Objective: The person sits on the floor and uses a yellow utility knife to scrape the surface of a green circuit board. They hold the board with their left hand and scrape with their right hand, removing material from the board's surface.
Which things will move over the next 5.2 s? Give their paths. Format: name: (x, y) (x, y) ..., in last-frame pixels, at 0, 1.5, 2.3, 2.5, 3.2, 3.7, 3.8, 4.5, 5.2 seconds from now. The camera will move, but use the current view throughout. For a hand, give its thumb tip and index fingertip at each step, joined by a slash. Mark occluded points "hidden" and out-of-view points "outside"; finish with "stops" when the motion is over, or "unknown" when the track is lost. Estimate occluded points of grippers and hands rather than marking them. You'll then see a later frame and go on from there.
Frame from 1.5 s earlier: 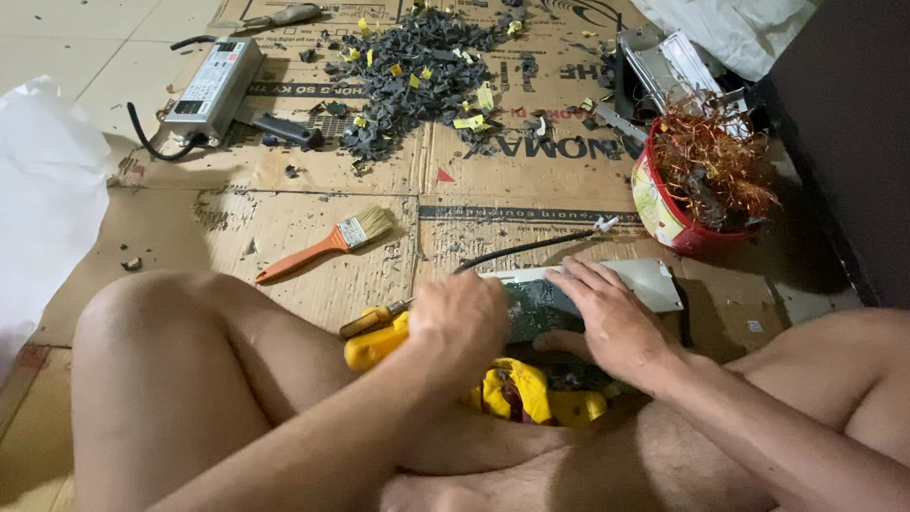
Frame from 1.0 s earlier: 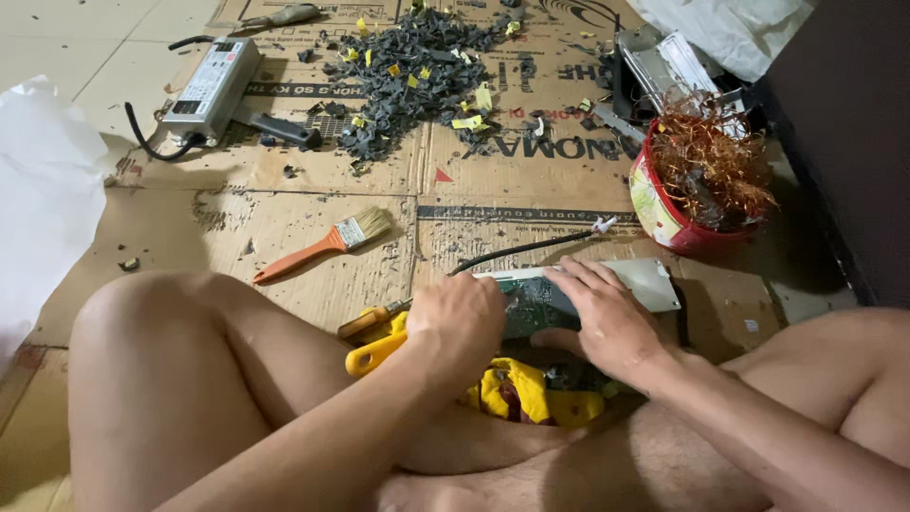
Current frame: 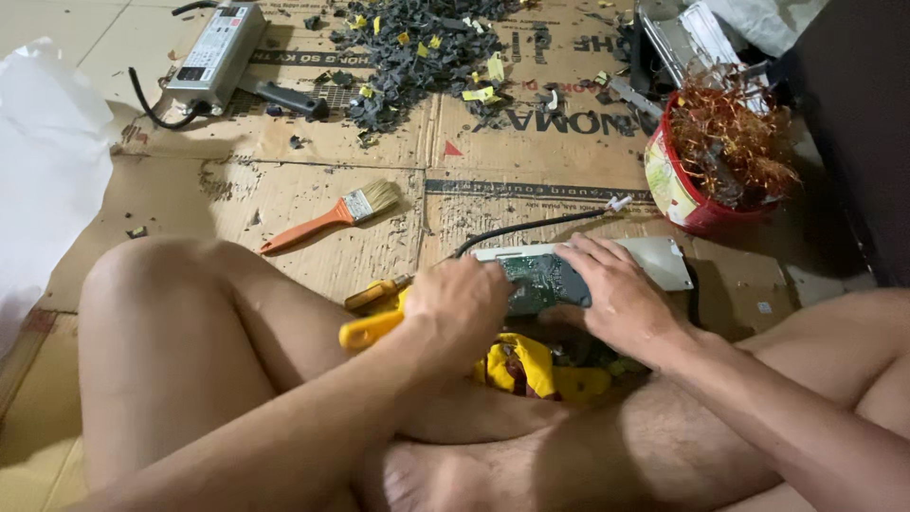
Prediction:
yellow-handled knife: (375, 329) (415, 330) (412, 324) (412, 327) (492, 378) (434, 347) hidden hidden hidden
green circuit board with white sheet: (546, 280) (556, 277) (555, 277) (559, 279) (565, 278) stops
left hand: (479, 304)/(475, 316) (516, 280)/(502, 292) (519, 279)/(504, 291) (534, 261)/(514, 279) (547, 263)/(524, 285) (528, 286)/(524, 302) (536, 281)/(531, 297) stops
right hand: (545, 311)/(561, 250) (582, 279)/(556, 255) (573, 285)/(566, 253) (548, 303)/(565, 248) (582, 281)/(574, 251) (589, 281)/(568, 260) (587, 284)/(566, 258) (581, 279)/(556, 252) (591, 278)/(563, 253)

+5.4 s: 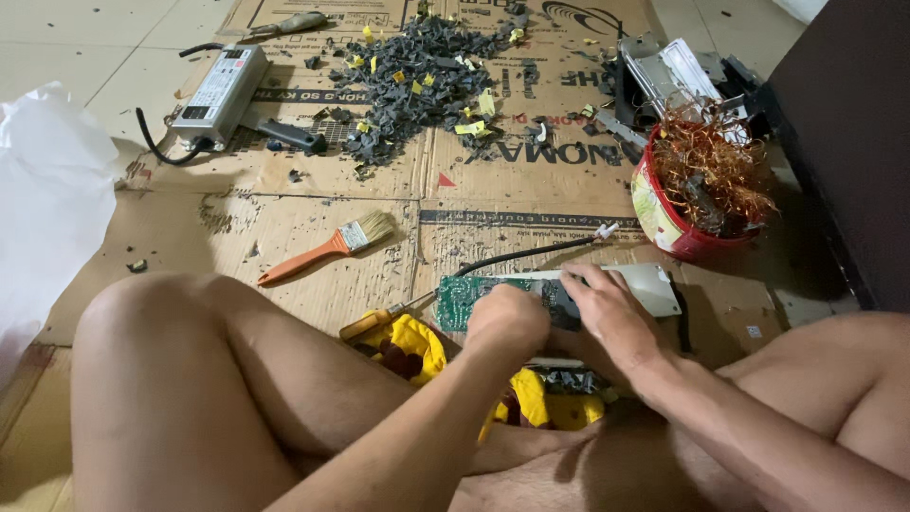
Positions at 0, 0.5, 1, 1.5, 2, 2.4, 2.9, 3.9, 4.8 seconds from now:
yellow-handled knife: (486, 424) hidden hidden hidden hidden hidden (415, 380) (411, 358) (418, 372)
left hand: (543, 312)/(529, 332) (550, 313)/(525, 333) (534, 304)/(510, 319) (525, 307)/(507, 321) (528, 304)/(510, 324) (529, 306)/(508, 327) (520, 318)/(510, 329) (507, 318)/(499, 327) (515, 332)/(512, 348)

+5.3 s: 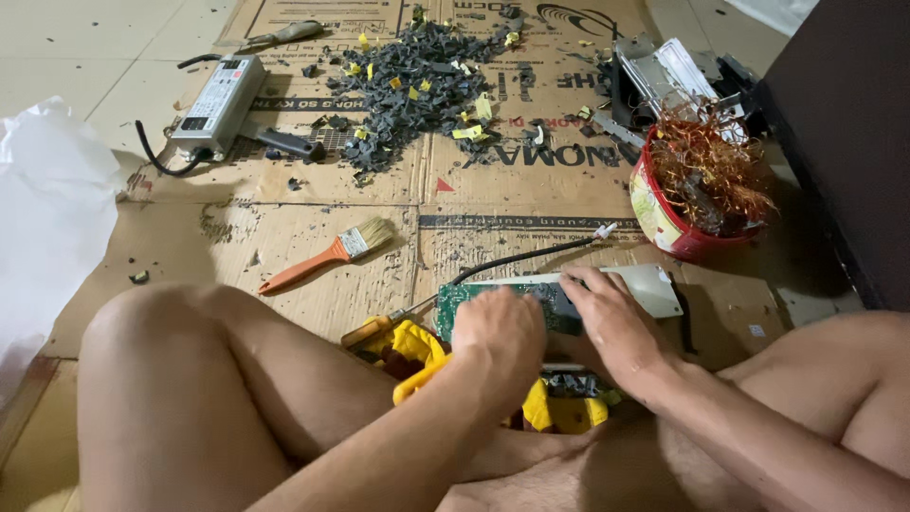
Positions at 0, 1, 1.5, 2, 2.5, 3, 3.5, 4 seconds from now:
yellow-handled knife: (421, 377) (415, 369) (417, 362) (408, 355) (411, 359) (411, 362) (416, 374) (412, 354)
left hand: (523, 326)/(516, 344) (515, 326)/(510, 336) (513, 332)/(505, 340) (502, 318)/(500, 329) (509, 323)/(505, 336) (509, 333)/(499, 343) (512, 331)/(511, 347) (503, 321)/(500, 331)
right hand: (585, 312)/(557, 284) (584, 309)/(554, 279) (590, 312)/(558, 283) (589, 311)/(555, 281) (580, 309)/(557, 280) (588, 308)/(552, 276) (582, 312)/(558, 280) (562, 320)/(560, 283)

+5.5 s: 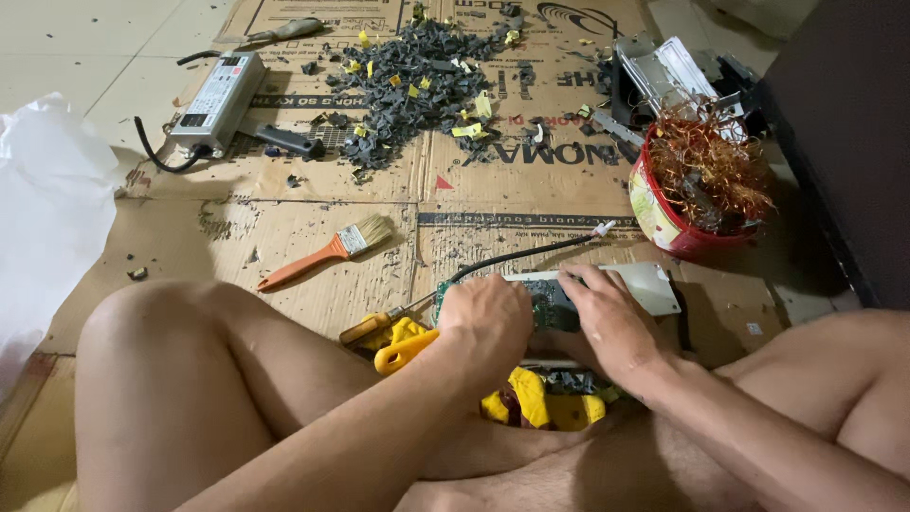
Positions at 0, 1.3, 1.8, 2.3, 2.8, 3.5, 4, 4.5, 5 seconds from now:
left hand: (508, 321)/(501, 333) (492, 324)/(482, 333) (495, 327)/(488, 335) (501, 299)/(497, 316) (520, 301)/(514, 314) (517, 321)/(505, 325) (511, 318)/(501, 323) (513, 322)/(504, 329) (510, 307)/(505, 319)
right hand: (578, 312)/(553, 281) (558, 324)/(561, 279) (590, 311)/(557, 276) (527, 332)/(553, 277) (553, 317)/(557, 279) (579, 304)/(557, 282) (577, 302)/(553, 277) (575, 312)/(549, 288) (580, 309)/(552, 284)

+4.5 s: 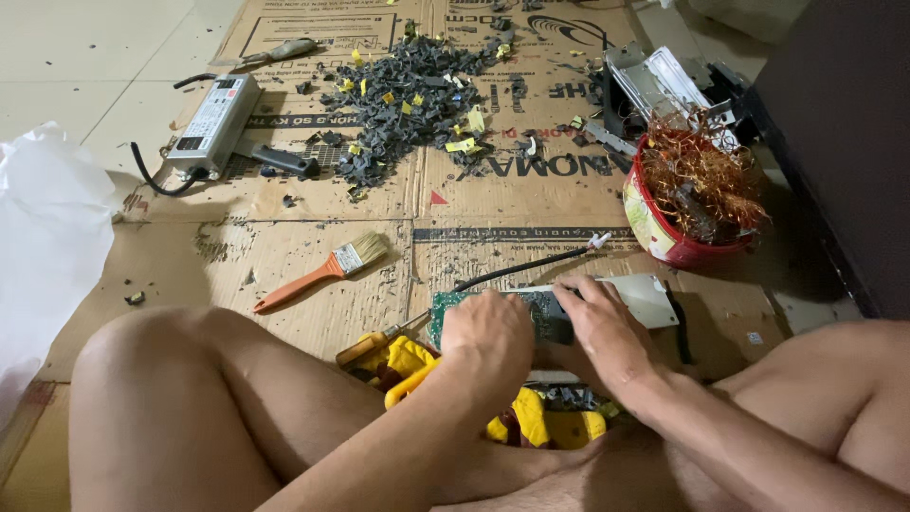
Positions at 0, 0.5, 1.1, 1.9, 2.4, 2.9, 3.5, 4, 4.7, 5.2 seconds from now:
yellow-handled knife: (412, 383) (411, 368) (407, 368) (391, 352) (459, 326) (459, 326) (459, 326) (459, 326) (459, 326) (511, 296)
red and yellow screwdriver: hidden hidden hidden hidden hidden outside (280, 303) (486, 18) (552, 13) hidden
green circuit board with white sheet: (549, 316) (550, 314) (549, 316) (541, 316) (531, 306) (531, 314) (523, 319) (525, 318) (535, 314) (541, 314)
left hand: (509, 338)/(500, 345) (505, 323)/(501, 335) (501, 332)/(496, 342) (475, 320)/(476, 333) (310, 323)/(313, 328) (131, 502)/outside (346, 260)/(350, 263) (460, 92)/(449, 65) (498, 339)/(482, 313) (490, 333)/(490, 329)
right hand: (572, 325)/(546, 301) (576, 322)/(548, 297) (574, 315)/(552, 292) (544, 346)/(560, 296) (521, 341)/(556, 278) (525, 346)/(554, 276) (513, 347)/(544, 286) (518, 354)/(545, 279) (527, 346)/(547, 283) (549, 339)/(554, 290)

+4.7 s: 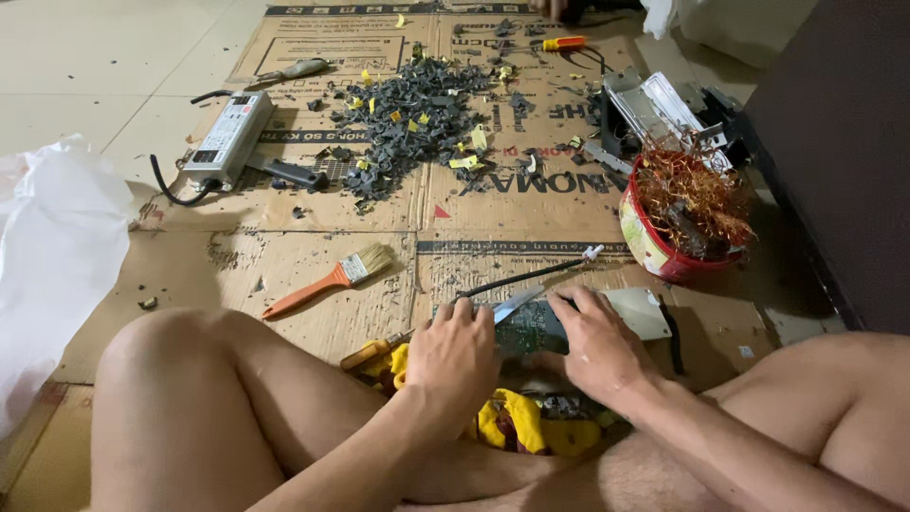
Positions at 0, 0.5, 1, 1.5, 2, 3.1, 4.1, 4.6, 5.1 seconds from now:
yellow-handled knife: (509, 307) (511, 305) (493, 329) (499, 329) (466, 424) (525, 313) (517, 326) (390, 355) (383, 325)
left hand: (498, 347)/(483, 322) (491, 340)/(491, 337) (489, 352)/(474, 367) (487, 354)/(481, 371) (521, 335)/(510, 362) (508, 355)/(502, 362) (497, 368)/(492, 373) (480, 334)/(472, 338) (480, 324)/(468, 331)
right hand: (526, 355)/(546, 295) (548, 350)/(554, 302) (528, 353)/(548, 301) (559, 356)/(550, 302) (566, 320)/(551, 302) (568, 321)/(543, 296) (576, 338)/(552, 304) (530, 353)/(558, 310) (542, 348)/(545, 300)

